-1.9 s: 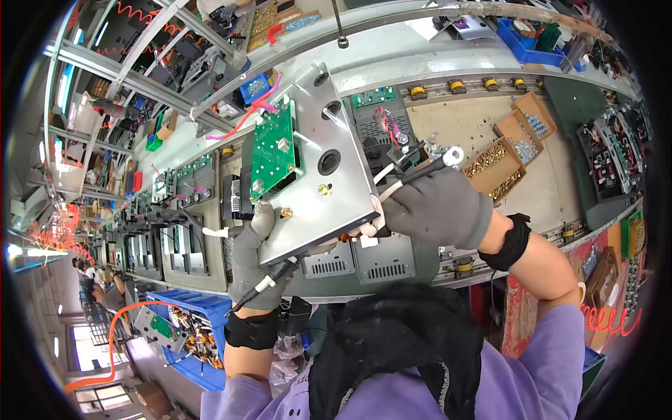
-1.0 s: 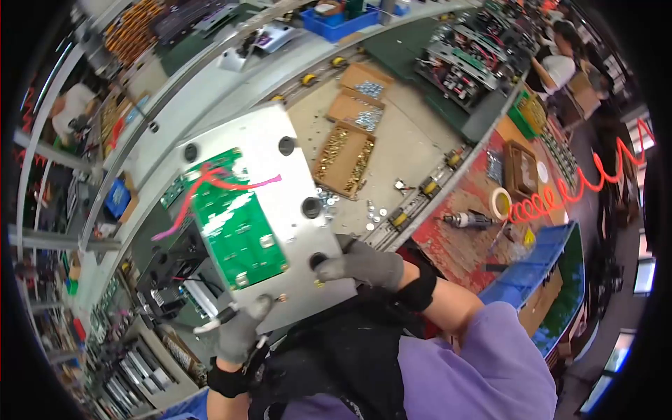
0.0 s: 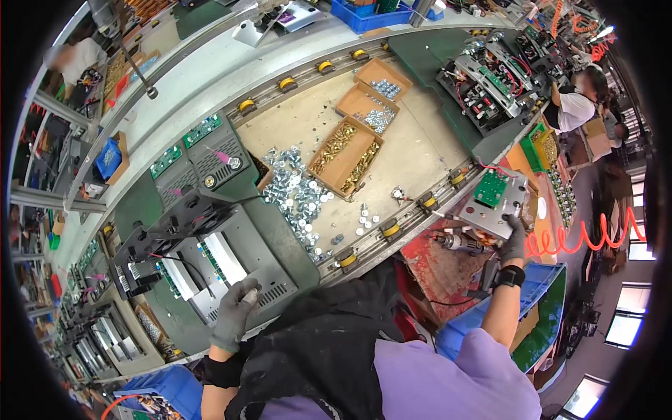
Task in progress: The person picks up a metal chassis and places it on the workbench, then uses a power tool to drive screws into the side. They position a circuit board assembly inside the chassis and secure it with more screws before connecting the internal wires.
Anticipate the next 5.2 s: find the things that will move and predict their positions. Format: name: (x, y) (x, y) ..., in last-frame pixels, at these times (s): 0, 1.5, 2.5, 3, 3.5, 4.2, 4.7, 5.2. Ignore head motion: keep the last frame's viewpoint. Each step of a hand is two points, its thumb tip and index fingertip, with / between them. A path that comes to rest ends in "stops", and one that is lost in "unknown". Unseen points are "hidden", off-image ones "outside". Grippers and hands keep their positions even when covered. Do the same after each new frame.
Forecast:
grey L-shaped chassis with fan and heatsink: (239, 257) (227, 262) (235, 270) (231, 250) (351, 226) (231, 175) (247, 172) (248, 172)
grey L-shaped chassis with fan and heatsink: (184, 278) (175, 286) (166, 293) (167, 281) stops
grey vented panel with circuit board and pink wire: (215, 150) (215, 150) (215, 150) (215, 150) (222, 136) (205, 259) (210, 254) (206, 245)
left hand: (252, 292)/(254, 283) (181, 285)/(164, 280) (157, 320)/(152, 304) (198, 192)/(199, 182) (215, 175)/(223, 155) (230, 278)/(228, 266) (234, 274)/(232, 260) (231, 258)/(229, 245)
right hand: (510, 217)/(504, 215) (262, 230)/(262, 220) (284, 247)/(286, 234) (236, 210)/(237, 182) (399, 182)/(401, 177) (236, 123)/(236, 119) (241, 122)/(241, 118) (241, 122)/(242, 118)

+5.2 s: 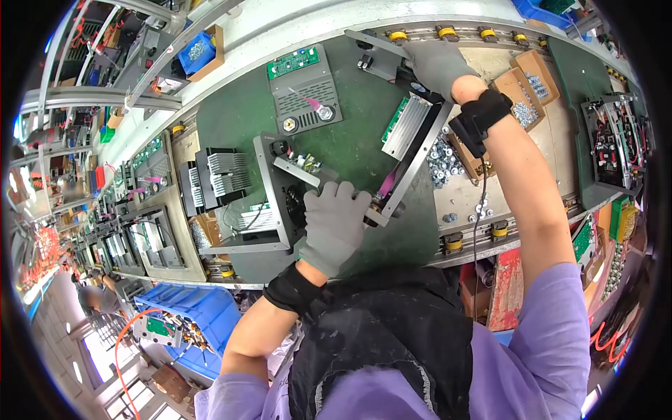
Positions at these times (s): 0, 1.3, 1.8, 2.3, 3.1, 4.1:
grey L-shaped chassis with fan and heatsink: (265, 218) (253, 210) (246, 224) (247, 244) (266, 252) (374, 215)
grey vented panel with circuit board and pink wire: (303, 90) (303, 90) (261, 71) (129, 275) (215, 257) (273, 236)
green conveyor pallet: (320, 163) (320, 163) (320, 163) (320, 163) (320, 163) (357, 157)
left hand: (360, 216)/(363, 200) (279, 117)/(277, 115) (235, 83)/(252, 70) (135, 307)/(134, 289) (215, 270)/(221, 262) (273, 253)/(268, 240)
right hand: (416, 59)/(413, 54) (275, 253)/(277, 252) (276, 249)/(281, 250) (256, 265)/(251, 253) (285, 269)/(271, 258) (393, 262)/(391, 244)

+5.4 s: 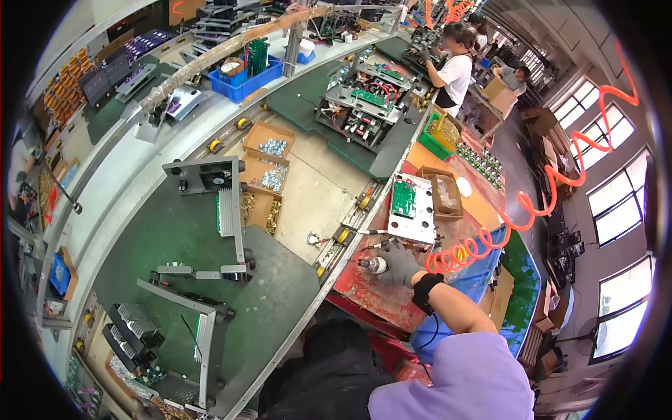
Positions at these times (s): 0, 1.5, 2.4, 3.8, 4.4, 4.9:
pneumatic screwdriver: (376, 265) outside outside outside outside outside
left hand: (145, 402)/(137, 399) outside/(207, 415) (205, 411)/(198, 397) (207, 411)/(198, 397) outside/(191, 411) (190, 419)/(192, 410)
right hand: (380, 278)/(379, 262) outside outside/(267, 407) (265, 412)/(259, 400) outside outside

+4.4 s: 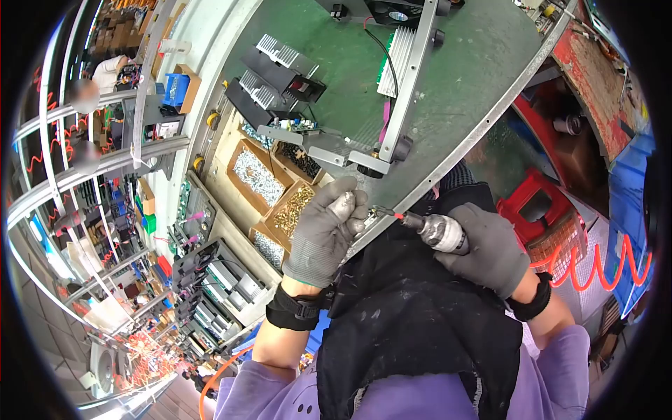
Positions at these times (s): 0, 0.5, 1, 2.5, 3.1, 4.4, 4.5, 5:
pneumatic screwdriver: (439, 231) (428, 237) (436, 238) (452, 193) (466, 220) (464, 202) (464, 207) (459, 210)
left hand: (343, 198)/(354, 181) (348, 194)/(353, 181) (360, 193)/(358, 176) (389, 189)/(396, 189) (419, 171)/(424, 183) (417, 159)/(431, 169) (416, 157)/(430, 169) (409, 159)/(416, 172)
right hand: (443, 252)/(455, 224) (433, 262)/(447, 232) (440, 264)/(454, 234) (466, 213)/(474, 183) (468, 244)/(481, 224) (465, 224)/(477, 208) (465, 228)/(476, 211) (461, 232)/(472, 215)

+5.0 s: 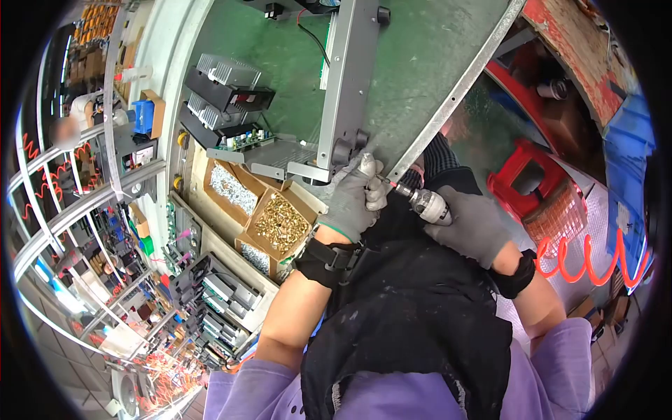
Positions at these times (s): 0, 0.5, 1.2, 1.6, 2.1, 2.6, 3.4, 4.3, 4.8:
pneumatic screwdriver: (427, 204) (420, 202) (419, 196) (413, 176) (408, 171) (412, 198) (409, 207) (415, 208) (417, 204)
left hand: (364, 157)/(376, 168) (351, 157)/(371, 161) (358, 171)/(386, 175) (257, 154)/(305, 166) (291, 149)/(323, 150) (345, 177)/(361, 179) (343, 171)/(360, 172) (352, 169)/(371, 166) (349, 168)/(368, 164)
right hand: (432, 229)/(443, 208) (423, 229)/(434, 207) (422, 222)/(431, 204) (419, 200)/(427, 178) (420, 194)/(418, 166) (421, 219)/(428, 194) (413, 230)/(421, 205) (417, 235)/(419, 210) (420, 229)/(427, 202)

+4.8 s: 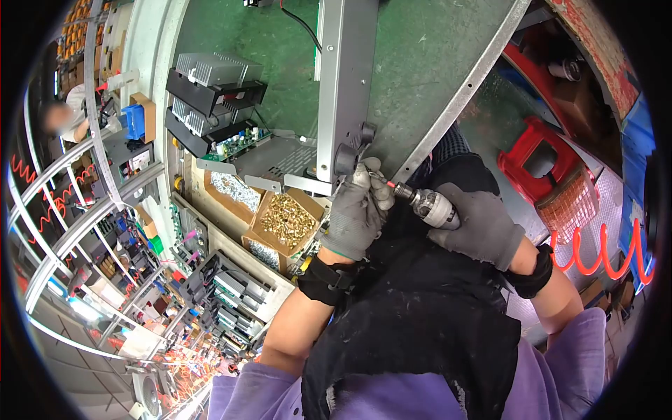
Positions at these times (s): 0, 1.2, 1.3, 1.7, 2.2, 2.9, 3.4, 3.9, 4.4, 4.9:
grey L-shaped chassis with fan and heatsink: (343, 58) (343, 58) (343, 58) (342, 58) (346, 51) (336, 26) stops
grey vented panel with circuit board and pink wire: (270, 161) (270, 161) (270, 161) (264, 165) (265, 164) (257, 156) stops
pneumatic screwdriver: (432, 207) (426, 182) (424, 178) (420, 168) (421, 162) (403, 219) (475, 205) (574, 69) outside outside
left hand: (355, 168)/(375, 162) (331, 197)/(361, 184) (284, 187)/(335, 182) (304, 154)/(343, 157) (310, 161)/(341, 156) (321, 191)/(341, 190) (404, 172)/(411, 164) outside/(497, 18) outside outside
right hand: (435, 235)/(442, 204) (431, 210)/(434, 181) (431, 206)/(434, 180) (433, 188)/(431, 157) (437, 180)/(432, 151) (412, 243)/(414, 207) (481, 233)/(489, 193) (590, 104)/(580, 66) (571, 2)/outside outside

